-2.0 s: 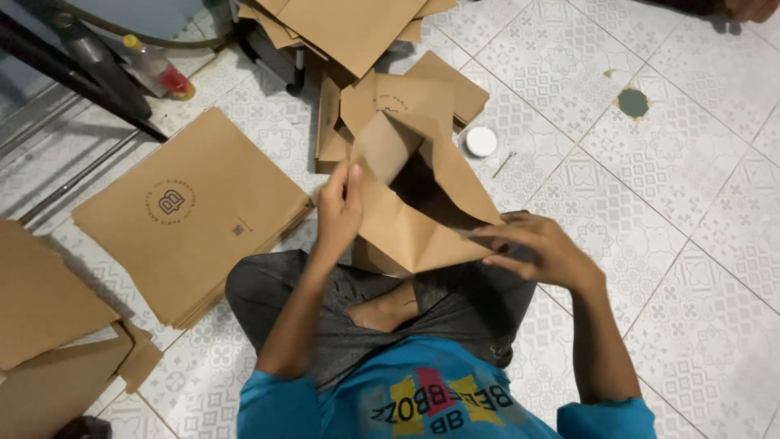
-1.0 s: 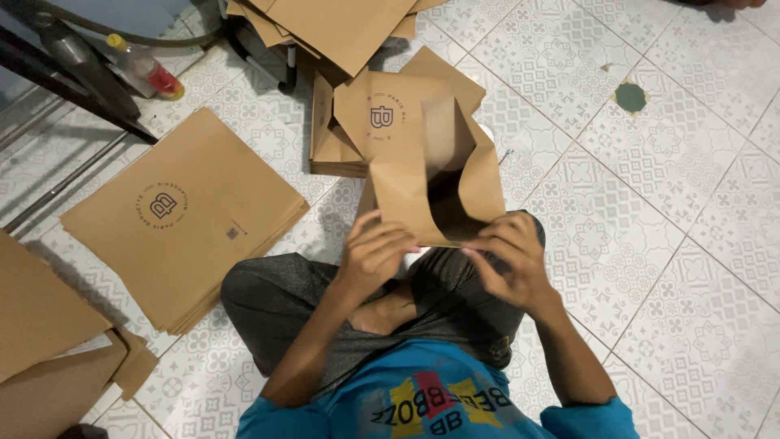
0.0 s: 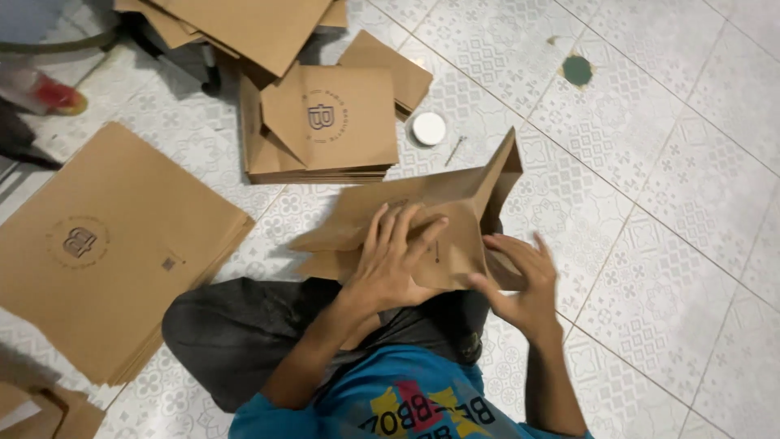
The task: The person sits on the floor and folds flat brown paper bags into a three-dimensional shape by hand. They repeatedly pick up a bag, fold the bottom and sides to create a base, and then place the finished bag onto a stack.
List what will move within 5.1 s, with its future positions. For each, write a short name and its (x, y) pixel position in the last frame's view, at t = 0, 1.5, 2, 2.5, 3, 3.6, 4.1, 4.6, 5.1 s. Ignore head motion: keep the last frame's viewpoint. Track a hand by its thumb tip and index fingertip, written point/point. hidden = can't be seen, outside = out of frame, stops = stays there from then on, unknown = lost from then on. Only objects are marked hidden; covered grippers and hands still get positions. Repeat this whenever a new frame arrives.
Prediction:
brown paper bag with logo: (408, 226) (380, 217) (369, 236) (372, 238) (375, 246) (375, 241) (373, 232) (370, 198) (359, 210)
left hand: (454, 286)/(448, 217) (426, 261)/(437, 228) (426, 255)/(432, 242) (425, 257)/(430, 242) (418, 250)/(416, 230) (399, 235)/(405, 227) (398, 228)/(406, 224) (409, 270)/(415, 213) (378, 265)/(394, 220)
right hand: (469, 274)/(486, 246) (434, 271)/(440, 255) (446, 252)/(440, 249) (444, 242)/(439, 227) (435, 249)/(426, 221) (421, 241)/(415, 237) (413, 239)/(413, 236) (468, 146)/(475, 173) (479, 136)/(455, 144)

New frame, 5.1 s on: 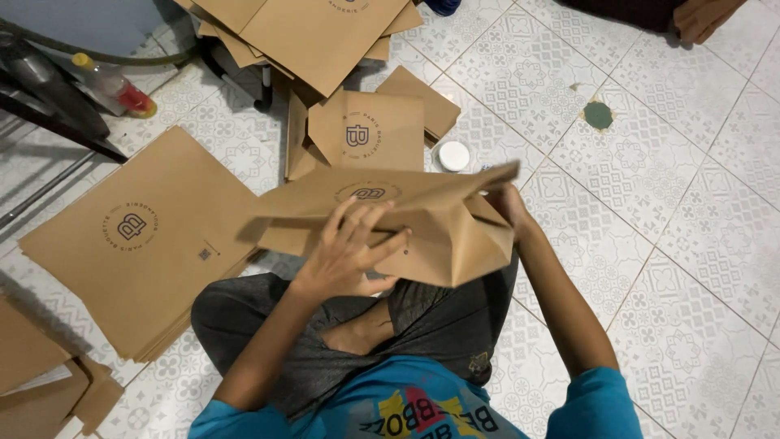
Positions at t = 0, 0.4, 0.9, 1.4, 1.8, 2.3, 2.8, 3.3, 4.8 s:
brown paper bag with logo: (384, 222) (347, 231) (340, 239) (366, 228) (362, 246) (349, 262) (350, 260) (355, 258) (357, 254)
left hand: (397, 274)/(416, 230) (386, 264)/(382, 205) (392, 267)/(385, 209) (402, 271)/(397, 210) (415, 282)/(407, 208) (415, 292)/(409, 211) (416, 286)/(417, 226) (425, 279)/(419, 244) (426, 276)/(403, 215)
right hand: (501, 166)/(478, 173) (444, 252)/(449, 230) (437, 261)/(435, 228) (424, 242)/(425, 232) (423, 247)/(426, 240) (423, 252)/(425, 248) (430, 247)/(429, 234) (442, 215)/(435, 227) (430, 241)/(431, 228)

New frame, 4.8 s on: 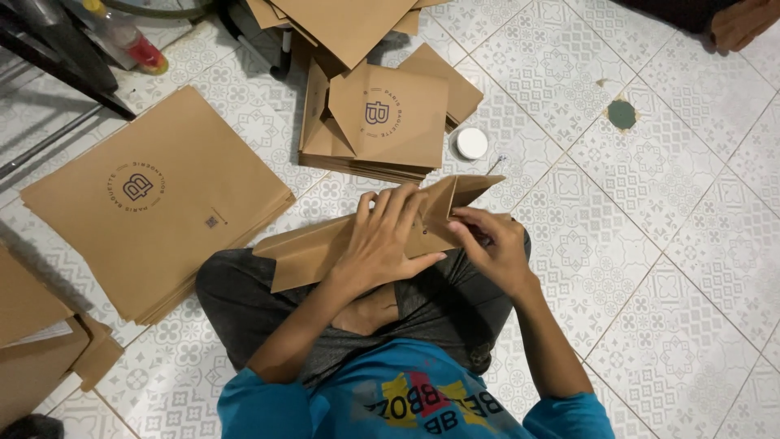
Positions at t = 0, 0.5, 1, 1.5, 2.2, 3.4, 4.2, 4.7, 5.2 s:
brown paper bag with logo: (375, 232) (388, 229) (390, 227) (395, 218) (392, 219) (192, 153) (216, 160) (217, 161) (223, 164)
left hand: (444, 259)/(426, 195) (450, 260)/(433, 190) (452, 270)/(432, 193) (433, 227)/(441, 214) (433, 216)/(427, 214) (177, 220)/(165, 188) (232, 247)/(219, 209) (216, 231)/(220, 213) (203, 188)/(189, 181)
right hand: (450, 225)/(453, 211) (457, 224)/(455, 220) (450, 231)/(447, 222) (441, 235)/(445, 205) (452, 225)/(444, 217) (244, 147)/(257, 133) (275, 222)/(248, 185) (272, 201)/(254, 187) (257, 168)/(251, 143)

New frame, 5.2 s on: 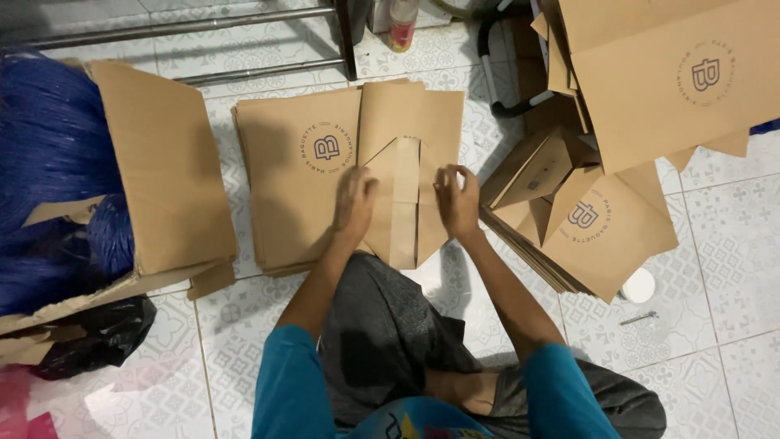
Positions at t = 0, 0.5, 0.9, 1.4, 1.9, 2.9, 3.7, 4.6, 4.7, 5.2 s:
brown paper bag with logo: (408, 173) (407, 170) (407, 172) (409, 170) (410, 172) (411, 169) (410, 167) (422, 179) (429, 183) (724, 229)
left hand: (379, 184)/(372, 172) (392, 198)/(392, 189) (379, 178)/(375, 138) (385, 214)/(387, 203) (389, 206)/(391, 197) (386, 234)/(377, 217) (382, 225)/(391, 206) (403, 227)/(362, 185) (409, 233)/(368, 191) (631, 304)/(671, 210)
right hand: (432, 192)/(442, 168) (394, 199)/(414, 160) (431, 177)/(432, 144) (404, 213)/(393, 188) (425, 195)/(431, 179) (420, 238)/(442, 206) (381, 235)/(400, 179) (450, 237)/(492, 203) (460, 243)/(520, 200) (613, 296)/(662, 277)

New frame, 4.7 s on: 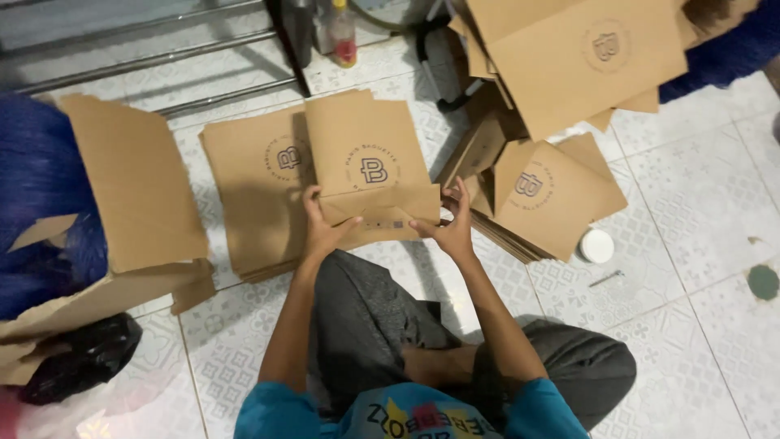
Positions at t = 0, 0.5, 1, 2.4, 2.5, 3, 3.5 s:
brown paper bag with logo: (370, 169) (608, 160) (646, 233) (532, 182) (532, 183) (523, 181) (533, 180)
left hand: (365, 221)/(322, 188) (537, 233)/(539, 140) (478, 176)/(474, 154) (454, 215)/(481, 167) (454, 205)/(477, 166) (443, 205)/(466, 170) (429, 223)/(417, 174)
right hand: (412, 224)/(461, 178) (553, 248)/(594, 225) (572, 245)/(572, 239) (513, 243)/(547, 227) (510, 250)/(544, 227) (515, 251)/(538, 235) (501, 243)/(535, 232)

